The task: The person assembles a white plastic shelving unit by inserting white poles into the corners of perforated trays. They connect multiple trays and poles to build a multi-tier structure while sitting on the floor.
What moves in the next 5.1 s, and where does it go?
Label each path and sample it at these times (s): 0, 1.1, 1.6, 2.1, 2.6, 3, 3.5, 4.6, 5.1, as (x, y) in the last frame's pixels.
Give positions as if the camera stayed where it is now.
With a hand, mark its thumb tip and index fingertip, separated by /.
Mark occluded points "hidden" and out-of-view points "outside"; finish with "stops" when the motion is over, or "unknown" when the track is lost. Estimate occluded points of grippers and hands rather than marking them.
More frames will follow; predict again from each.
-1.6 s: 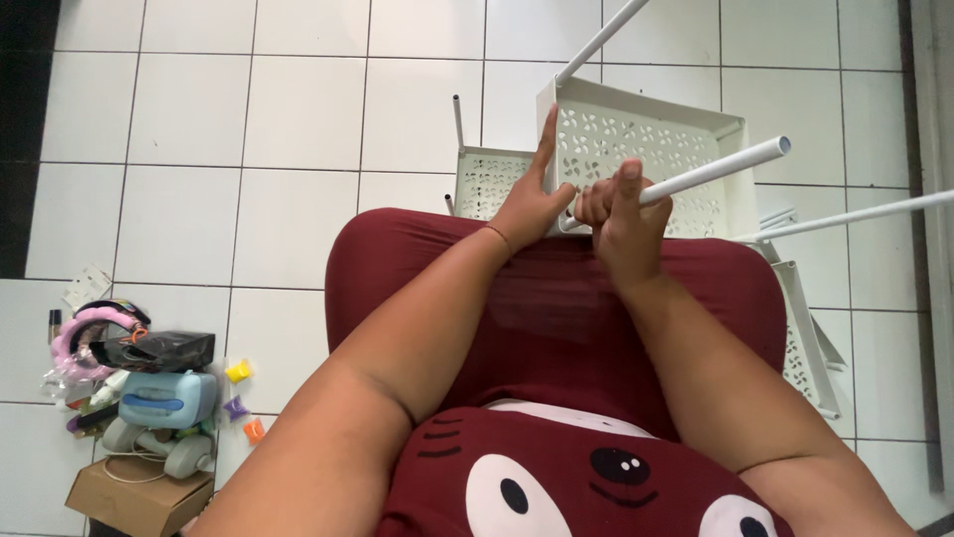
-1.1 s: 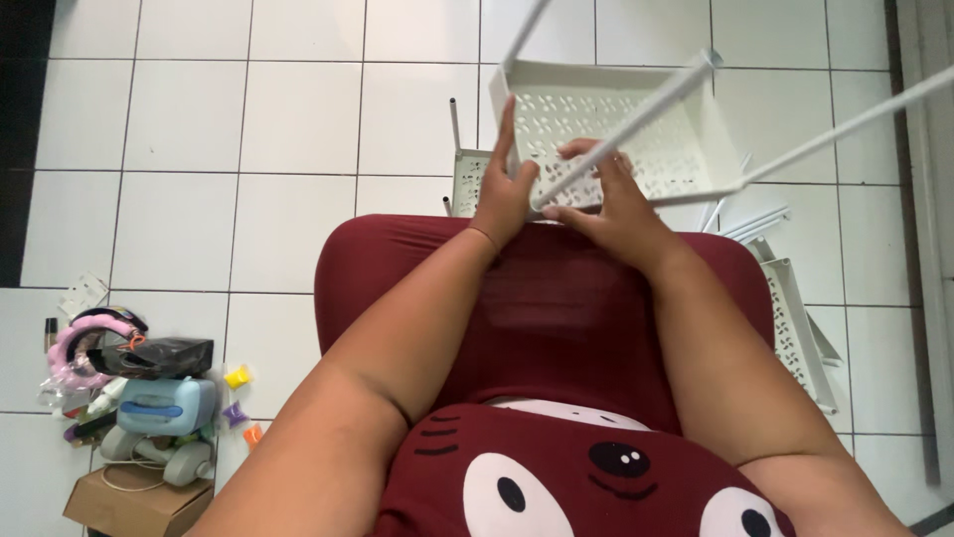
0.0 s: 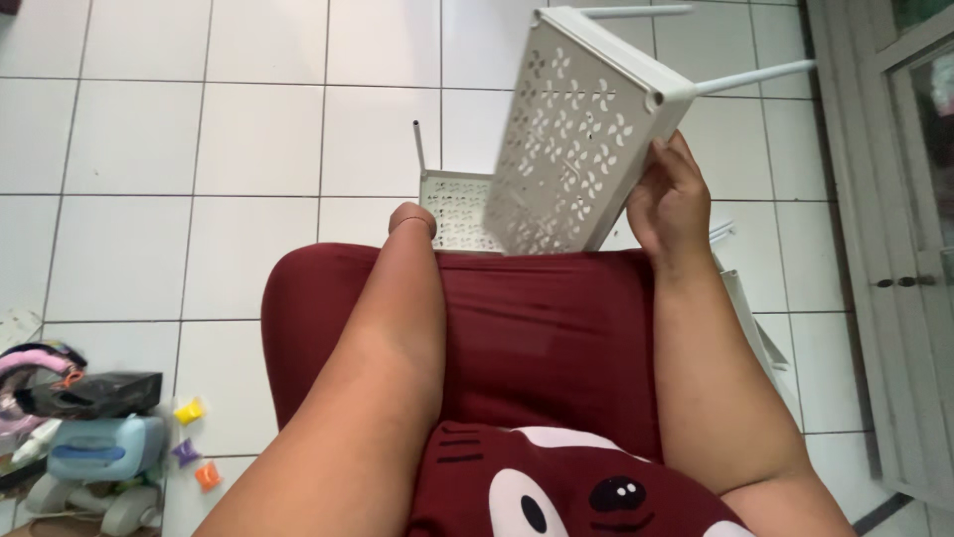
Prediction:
white perforated tray with poles: (574, 142) (751, 109) (646, 144) (648, 168) (663, 140) (669, 144) (678, 138) (679, 125) (682, 119)
white perforated tray with four poles: (465, 212) (501, 210) (427, 175) (460, 197) (444, 192) (488, 194) (493, 198) (494, 215) (507, 219)
left hand: (405, 207)/(401, 220) (436, 184)/(432, 175) (525, 168)/(519, 159) (516, 136)/(506, 120) (595, 157)/(611, 133) (625, 162)/(645, 133) (633, 162)/(644, 139) (644, 169)/(647, 145) (649, 187)/(647, 164)
right hand: (663, 142)/(646, 117) (833, 157)/(849, 118) (670, 141)/(678, 129) (655, 152)/(663, 130) (689, 137)/(697, 111) (679, 148)/(683, 126) (681, 148)/(685, 129) (678, 142)/(682, 138) (672, 156)/(683, 155)

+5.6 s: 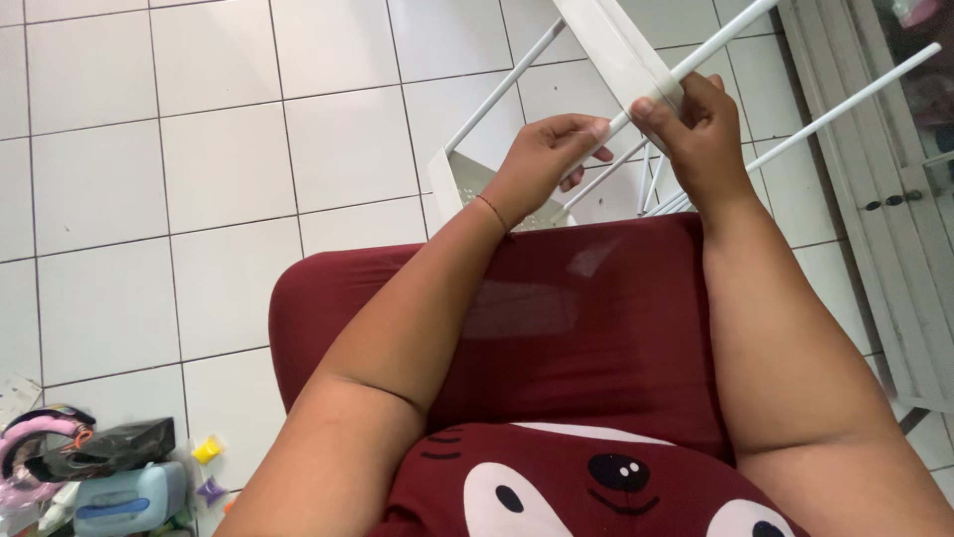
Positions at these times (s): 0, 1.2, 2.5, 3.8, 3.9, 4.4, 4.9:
white perforated tray with poles: (626, 67) (594, 58) (632, 105) (657, 71) (615, 70) (536, 101) (594, 72)
white perforated tray with four poles: (465, 194) (386, 165) (415, 157) (492, 195) (484, 206) (481, 228) (437, 149)
left hand: (596, 125)/(610, 129) (415, 37)/(447, 13) (576, 84)/(578, 58) (496, 28)/outside (465, 52)/(426, 11) (412, 72)/(411, 63) (494, 31)/(487, 13)
right hand: (637, 105)/(643, 103) (649, 115)/(661, 102) (682, 75)/(693, 47) (718, 98)/(722, 74) (694, 123)/(697, 97) (642, 148)/(637, 139) (764, 88)/(799, 106)

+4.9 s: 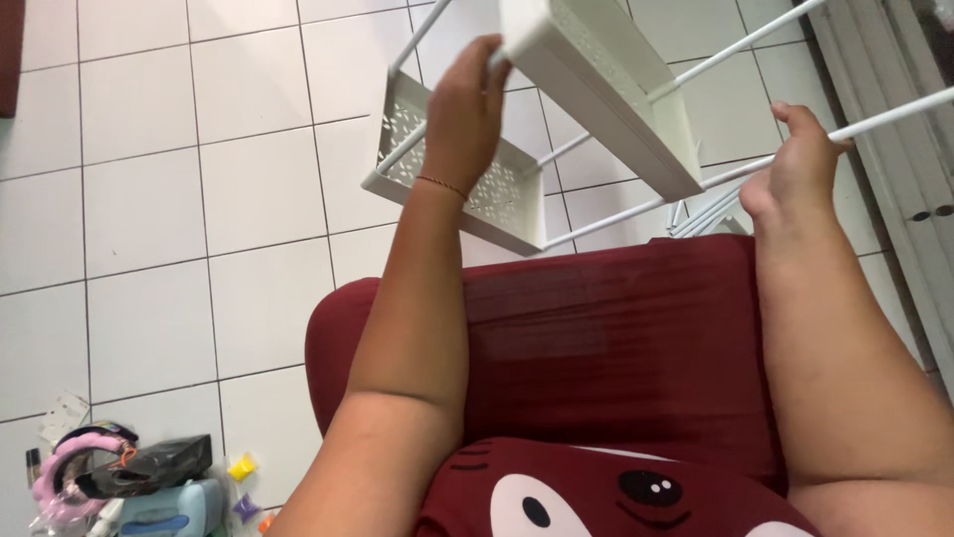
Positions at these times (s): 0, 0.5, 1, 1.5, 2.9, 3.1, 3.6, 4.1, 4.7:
white perforated tray with poles: (608, 90) (641, 133) (650, 117) (630, 116) (642, 146) (649, 139) (647, 126) (643, 125) (640, 131)
white perforated tray with four poles: (455, 172) (445, 212) (476, 211) (477, 233) (457, 209) (461, 195) (471, 202) (469, 201) (463, 204)
left hand: (506, 61)/(499, 43) (650, 176)/(645, 164) (660, 168)/(647, 170) (663, 175)/(652, 184) (597, 127)/(588, 123) (597, 128)/(590, 122) (605, 134)/(597, 132) stops
right hand: (783, 101)/(821, 116) (671, 110)/(652, 131) (688, 105)/(670, 133) (670, 110)/(664, 137) (663, 121)/(654, 131) (660, 124)/(656, 135) (666, 115)/(667, 131) stops

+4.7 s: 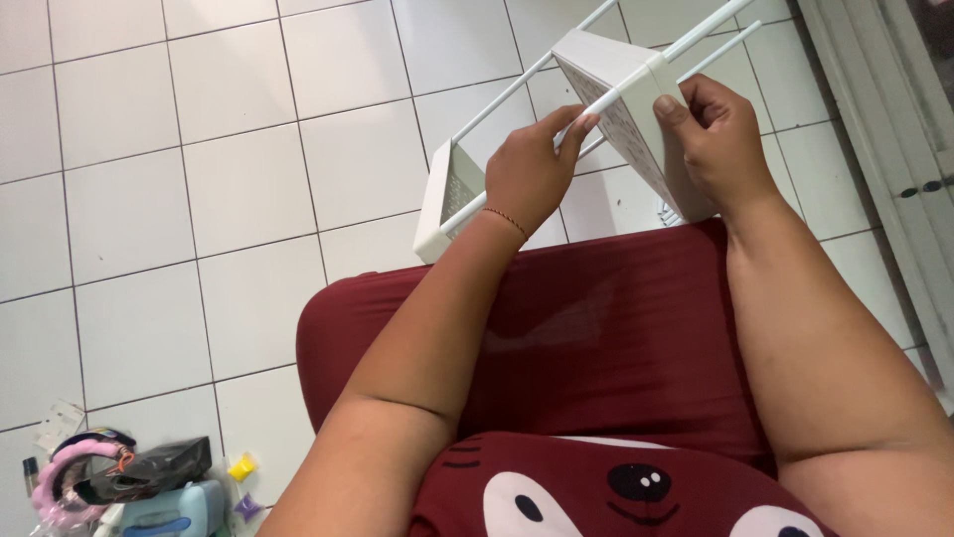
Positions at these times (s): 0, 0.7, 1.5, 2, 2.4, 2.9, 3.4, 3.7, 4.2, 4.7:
white perforated tray with poles: (629, 119) (625, 127) (601, 117) (576, 144) (517, 150) (486, 169) (457, 139) stops
white perforated tray with four poles: (450, 201) (455, 206) (553, 214) (516, 223) (506, 225) (529, 231) (472, 206) (468, 213) hidden hidden
left hand: (597, 120)/(588, 115) (576, 124)/(577, 142) (543, 148)/(497, 153) (506, 167)/(471, 148) (427, 152)/(418, 140) (517, 239)/(512, 199) (508, 190)/(509, 160) (536, 215)/(544, 164) (527, 211)/(527, 161) (528, 207)/(522, 163)
right hand: (656, 98)/(655, 111) (627, 115)/(631, 130) (575, 176)/(583, 158) (529, 180)/(516, 169) (543, 182)/(544, 173) (534, 204)/(529, 204) (580, 233)/(558, 225) (776, 103)/(750, 118) (628, 264)/(632, 257) (634, 286)/(630, 280)

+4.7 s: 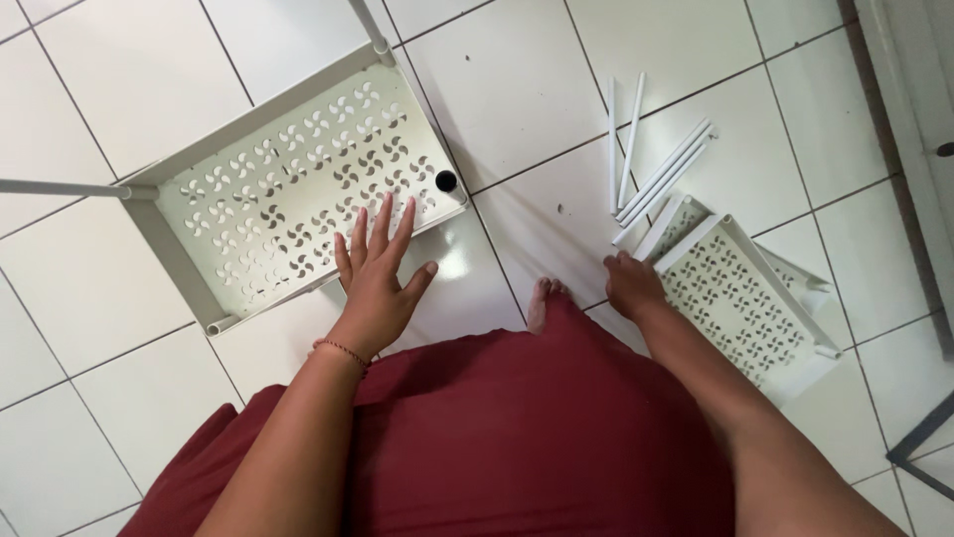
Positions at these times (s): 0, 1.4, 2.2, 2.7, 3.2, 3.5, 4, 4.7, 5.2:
white perforated tray with poles: (298, 191) (298, 191) (298, 191) (298, 191) (298, 191) (298, 191) (298, 191) (298, 191) (361, 170)
white pole: (659, 195) (661, 202) (628, 232) (620, 255) (618, 261) (615, 267) (615, 263) (610, 493) (161, 346)
left hand: (436, 270)/(416, 205) (444, 272)/(423, 205) (447, 272)/(424, 203) (446, 278)/(424, 209) (443, 281)/(423, 212) (443, 280)/(421, 213) (421, 275)/(427, 219) (53, 364)/outside (220, 188)/(232, 163)
right hand: (614, 279)/(608, 267) (583, 282)/(603, 242) (587, 289)/(585, 286) (581, 304)/(579, 303) (577, 310)/(579, 306) (573, 312)/(575, 307) (587, 297)/(585, 287) (824, 395)/(754, 323) (257, 215)/(264, 207)

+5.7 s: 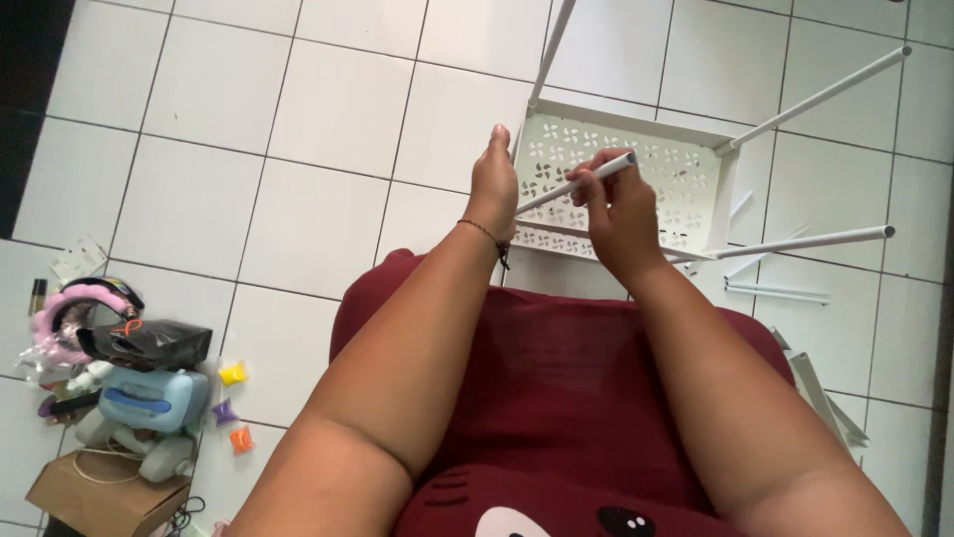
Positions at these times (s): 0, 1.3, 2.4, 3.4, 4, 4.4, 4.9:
white perforated tray with poles: (623, 182) (634, 192) (634, 192) (634, 192) (634, 192) (634, 192) (670, 197)
white perforated tray with four poles: (555, 243) (555, 243) (555, 243) (555, 243) (555, 243) (555, 243) (622, 255)
white pole: (575, 185) (524, 194) (538, 207) (538, 207) (538, 207) (538, 207) (562, 186)
white perforated tray: (817, 400) (817, 400) (817, 400) (817, 400) (914, 451) outside outside
left hand: (498, 127)/(514, 137) (468, 134)/(481, 141) (507, 90)/(492, 53) (627, 304)/(617, 257) (641, 300)/(632, 264) (711, 222)/(738, 169) (576, 167)/(587, 153)
right hand: (581, 171)/(587, 167) (513, 194)/(524, 184) (562, 192)/(588, 155) (754, 418)/(775, 418) (750, 412)/(753, 413) (922, 404)/(940, 400) (906, 166)/(880, 137)

